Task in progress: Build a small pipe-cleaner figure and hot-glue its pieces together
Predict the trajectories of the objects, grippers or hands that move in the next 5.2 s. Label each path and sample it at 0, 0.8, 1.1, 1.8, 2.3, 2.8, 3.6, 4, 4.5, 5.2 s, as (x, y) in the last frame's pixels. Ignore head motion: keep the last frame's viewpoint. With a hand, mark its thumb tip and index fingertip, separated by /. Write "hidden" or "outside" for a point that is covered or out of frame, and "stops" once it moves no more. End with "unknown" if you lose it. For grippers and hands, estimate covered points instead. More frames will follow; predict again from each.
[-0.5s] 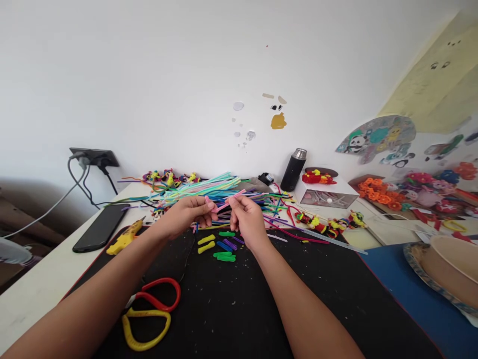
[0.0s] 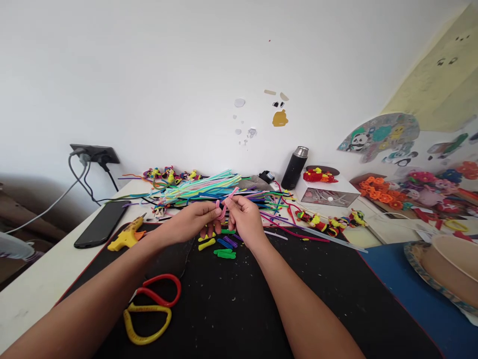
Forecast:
pink pipe cleaner: (226, 203) (224, 201) (227, 202) (227, 201) (225, 201) (227, 199) (223, 202) (217, 209) (207, 220) (205, 218)
left hand: (229, 212)/(224, 227) (230, 215)/(217, 233) (228, 209)/(215, 225) (224, 218)/(214, 229) (222, 215)/(212, 231) (225, 208)/(218, 223) (221, 206)/(215, 204) (211, 214)/(218, 207) (202, 227)/(214, 222) (212, 220)/(206, 220)
right hand: (225, 198)/(224, 206) (220, 201)/(219, 211) (225, 197)/(225, 207) (225, 198)/(224, 207) (224, 199)/(223, 208) (224, 198)/(223, 208) (219, 203)/(220, 214) (208, 212)/(214, 224) (199, 226)/(207, 240) (201, 222)/(206, 236)

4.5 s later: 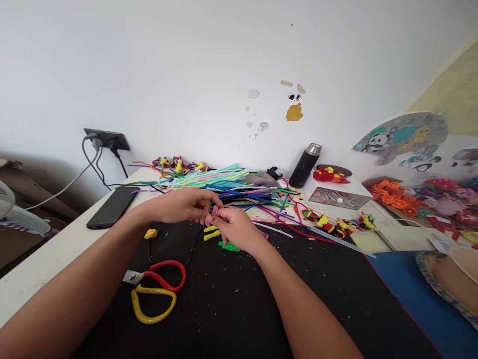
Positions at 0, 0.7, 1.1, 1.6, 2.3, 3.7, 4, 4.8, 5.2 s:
pink pipe cleaner: (214, 211) (213, 210) (217, 199) (220, 199) (226, 201) stops
left hand: (209, 219)/(221, 214) (219, 212)/(214, 212) (225, 196)/(213, 196) (224, 192)/(220, 197) (224, 202)/(224, 208) (233, 206)/(217, 215) (233, 202)/(222, 212) (227, 203)/(221, 208) (230, 201)/(214, 215)
right hand: (206, 217)/(213, 231) (208, 213)/(212, 228) (216, 204)/(215, 212) (222, 198)/(221, 214) (227, 195)/(228, 212) (228, 193)/(231, 214) (231, 191)/(234, 212) (232, 190)/(235, 212) (229, 192)/(234, 214)

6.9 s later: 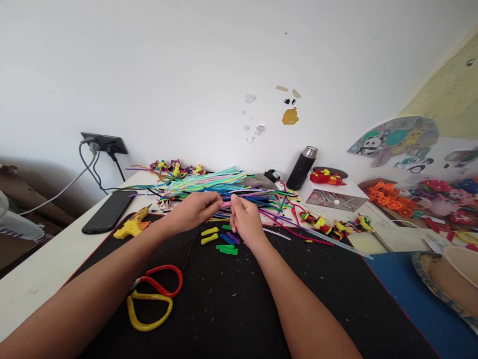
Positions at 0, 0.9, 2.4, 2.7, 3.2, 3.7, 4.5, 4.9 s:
left hand: (224, 203)/(216, 212) (226, 207)/(222, 215) (227, 209)/(216, 220) (223, 210)/(219, 216) (227, 210)/(215, 220) (225, 201)/(223, 204) (222, 205)/(215, 215) (223, 209)/(214, 219)

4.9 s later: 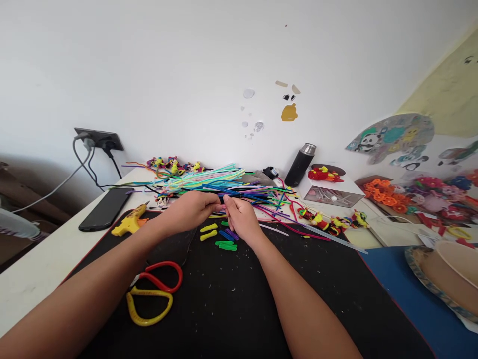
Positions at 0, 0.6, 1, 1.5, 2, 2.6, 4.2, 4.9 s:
pink pipe cleaner: (222, 206) (220, 208) (217, 217) (213, 230) (208, 243) stops
yellow hot glue gun: (130, 222) (130, 222) (130, 222) (130, 222) (130, 222) (130, 222) (134, 199) (185, 200)
left hand: (222, 206)/(213, 216) (216, 209)/(216, 216) (213, 228)/(208, 233) (214, 239)/(205, 245) (206, 212)/(201, 217) (185, 171)/(183, 177) (147, 226)/(165, 226) (203, 230)/(212, 230)
right hand: (225, 195)/(229, 215) (220, 198)/(223, 219) (232, 188)/(230, 208) (228, 192)/(226, 211) (227, 193)/(225, 212) (227, 194)/(225, 212) (204, 213)/(208, 231) (205, 207)/(203, 225)

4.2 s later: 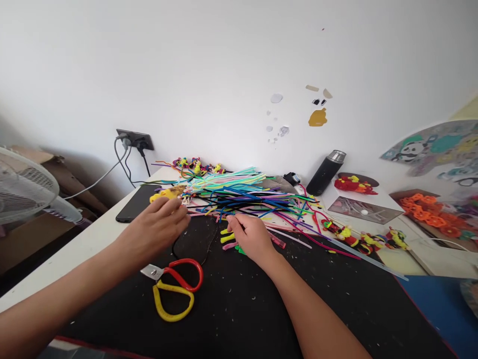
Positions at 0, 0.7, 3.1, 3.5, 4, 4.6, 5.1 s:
yellow hot glue gun: (166, 196) (213, 202) (221, 191) (227, 193) (232, 199) (237, 205) (232, 200)
translucent glue stick: (357, 253) (357, 253) hidden hidden hidden hidden (360, 240)
left hand: (175, 223)/(190, 224) (228, 233)/(235, 233) (230, 205)/(231, 209) (239, 213)/(236, 219) unknown
right hand: (228, 216)/(230, 233) (230, 209)/(226, 227) (243, 209)/(237, 209) (322, 240)/(320, 246) (344, 252)/(347, 247) (342, 247)/(346, 241) (363, 229)/(362, 230)

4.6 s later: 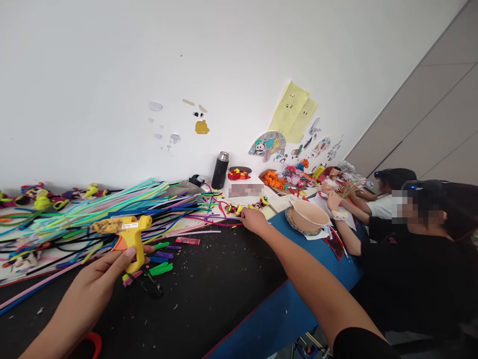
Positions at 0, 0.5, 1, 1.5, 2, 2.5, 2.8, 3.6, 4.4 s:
yellow hot glue gun: (128, 230) (118, 227) (116, 229) (109, 226) (95, 232) (113, 235) (117, 236) (109, 236) (112, 237)
translucent glue stick: hidden (243, 211) (219, 229) (180, 213) (175, 215) (166, 220) (169, 218) (164, 220) (163, 224)
left hand: (145, 251)/(138, 264) (132, 243)/(143, 247) (128, 242)/(138, 247) (117, 238)/(124, 250) (111, 238)/(119, 245) (120, 239)/(132, 250) (120, 241)/(134, 252) (123, 244)/(129, 259) (129, 244)/(130, 256)
right hand: (241, 220)/(243, 214) (242, 203)/(243, 204) (217, 239)/(218, 240) (166, 217)/(166, 224) (163, 210)/(158, 219) (168, 210)/(157, 224) (172, 208)/(160, 220) (169, 210)/(157, 222) (167, 213)/(161, 238)

